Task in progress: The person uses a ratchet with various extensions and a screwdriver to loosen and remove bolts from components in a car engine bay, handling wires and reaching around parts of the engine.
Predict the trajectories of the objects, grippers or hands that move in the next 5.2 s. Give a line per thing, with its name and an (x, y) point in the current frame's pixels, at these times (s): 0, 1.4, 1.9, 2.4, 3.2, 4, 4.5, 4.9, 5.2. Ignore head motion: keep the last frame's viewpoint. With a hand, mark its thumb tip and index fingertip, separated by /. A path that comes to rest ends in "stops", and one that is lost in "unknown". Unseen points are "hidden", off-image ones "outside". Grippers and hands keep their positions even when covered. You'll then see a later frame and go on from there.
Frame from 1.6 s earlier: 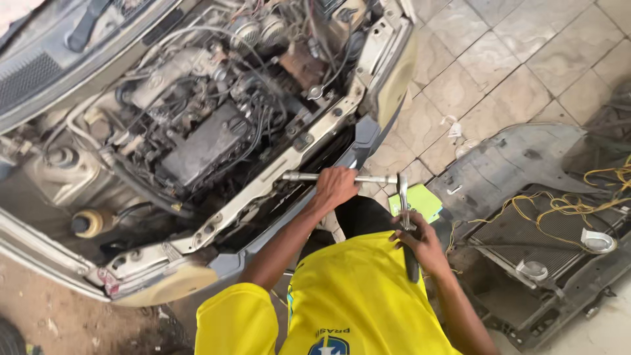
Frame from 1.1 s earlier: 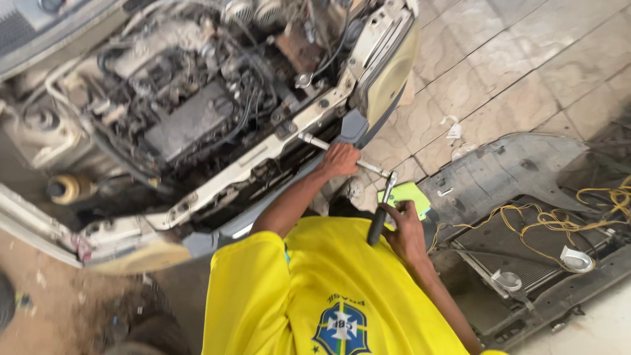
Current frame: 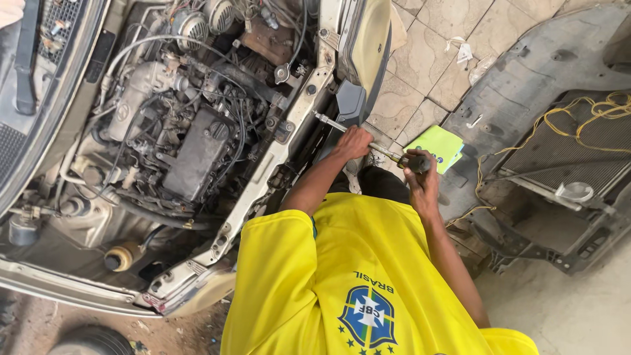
right hand: (405, 168)/(416, 152) (385, 185)/(400, 170) (431, 113)/(430, 117) (393, 175)/(400, 159) (377, 206)/(386, 194) (396, 194)/(401, 184) (431, 125)/(442, 113) (410, 162)/(418, 151) (392, 202)/(396, 186)

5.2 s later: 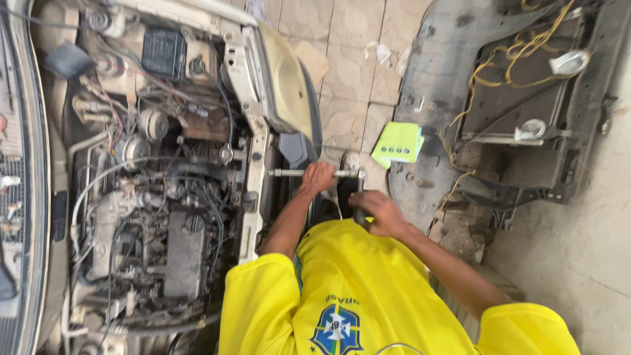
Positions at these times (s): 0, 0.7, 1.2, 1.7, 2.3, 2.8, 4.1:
right hand: (358, 219)/(352, 204) (352, 172)/(357, 160) (346, 168)/(351, 149) (352, 166)/(358, 152) (356, 129)/(362, 119) (356, 211)/(356, 195) (365, 166)/(368, 154)

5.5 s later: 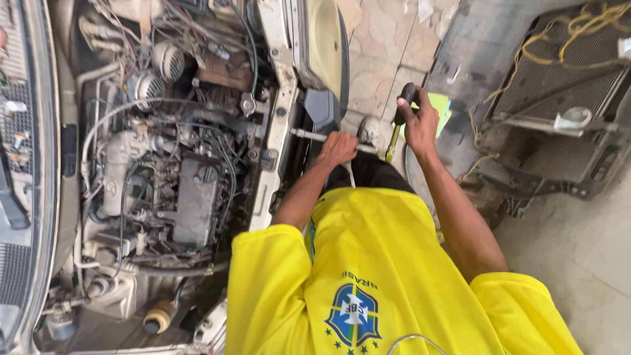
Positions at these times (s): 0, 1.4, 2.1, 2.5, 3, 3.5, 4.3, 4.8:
ratchet wrench with long extension and socket: (379, 153) (383, 137) (377, 155) (379, 147) (374, 156) (376, 157) (374, 164) (382, 161)
left hand: (354, 153)/(349, 150) (371, 142)/(370, 142) (366, 156)/(365, 151) (368, 148)/(367, 146) (364, 157)/(361, 155) (365, 159)/(363, 159) (363, 163)/(360, 160) (368, 158)/(367, 157)
right hand: (398, 101)/(410, 91) (377, 212)/(370, 205) (402, 100)/(406, 94) (380, 200)/(382, 183) (401, 77)/(405, 77) (383, 193)/(385, 182) (405, 109)/(405, 100) (371, 217)/(383, 199)

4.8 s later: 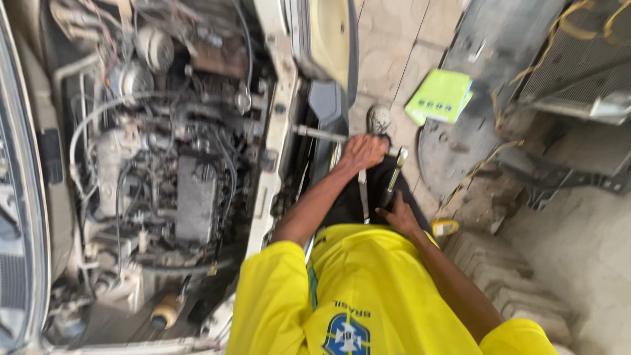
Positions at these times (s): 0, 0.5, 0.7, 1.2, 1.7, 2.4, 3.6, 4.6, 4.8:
ratchet wrench with long extension and socket: (392, 152) (390, 151) (395, 141) (393, 157) (401, 148) (408, 143) (403, 154) (408, 160) (405, 160)
left hand: (377, 149)/(376, 148) (374, 145)/(371, 144) (376, 138)/(373, 139) (375, 145)/(373, 147) (382, 141)/(379, 145) (387, 134)/(385, 135) (380, 142)/(378, 147) (380, 144)/(376, 148) (376, 142)/(373, 145)
right hand: (378, 211)/(392, 191) (363, 237)/(379, 214) (375, 230)/(392, 209) (448, 65)/(464, 59) (398, 155)/(393, 158) (380, 218)/(383, 209) (487, 143)/(464, 157) (411, 139)/(403, 135) (396, 166)/(379, 170)

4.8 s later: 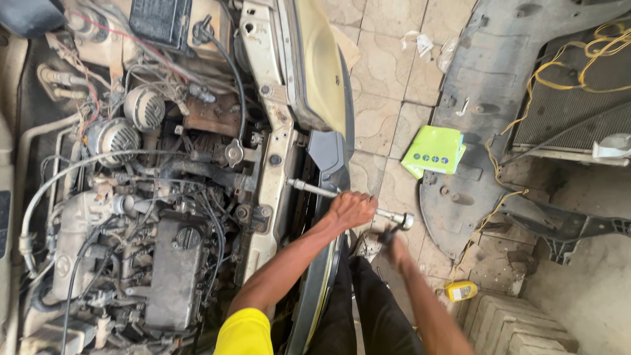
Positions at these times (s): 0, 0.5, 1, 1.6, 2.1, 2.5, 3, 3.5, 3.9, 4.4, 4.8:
ratchet wrench with long extension and socket: (395, 217) (400, 208) (393, 220) (395, 213) (394, 220) (395, 223) (398, 217) (392, 208) (391, 213) (392, 205) (387, 227)
left hand: (366, 199)/(362, 203) (363, 199)/(362, 202) (360, 203)/(356, 210) (359, 200)/(356, 203) (356, 202)/(354, 204) (358, 199)/(353, 205) (354, 199)/(353, 203) (348, 197)/(347, 203) (349, 198)/(346, 203) (350, 199)/(343, 204) (351, 206)/(345, 210)
right hand: (387, 223)/(370, 228) (396, 305)/(402, 297) (444, 269)/(425, 261) (454, 97)/(441, 109) (410, 149)/(405, 152) (391, 251)/(373, 251) (388, 322)/(413, 307) (432, 203)/(440, 185) (428, 113)/(422, 109) (378, 223)/(369, 223) (377, 285)/(359, 278)

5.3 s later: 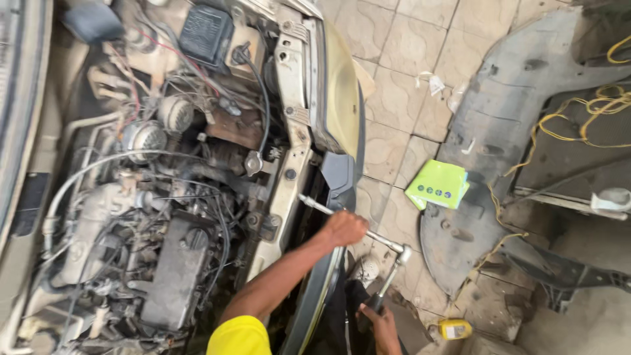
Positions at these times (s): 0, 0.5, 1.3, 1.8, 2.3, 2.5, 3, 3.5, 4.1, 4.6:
ratchet wrench with long extension and socket: (394, 247) (438, 288) (425, 290) (427, 281) (434, 241) (433, 247) (442, 252) (410, 230) (363, 215) (351, 213)
left hand: (359, 224)/(356, 225) (390, 276)/(388, 273) (399, 311)/(388, 301) (407, 300)/(392, 293) (425, 270)/(407, 265) (430, 275)/(414, 279) (446, 293)/(437, 294) (409, 266)/(397, 260) (375, 247)/(377, 250) (367, 239)/(368, 244)
right hand: (362, 304)/(364, 303) (412, 318)/(414, 328) (456, 354)/(458, 332) (483, 354)/(477, 328) (524, 306)/(510, 281) (523, 287)/(509, 269) (455, 230)/(441, 227) (409, 178)/(385, 170) (282, 68)/(273, 63) (254, 70)/(250, 68)

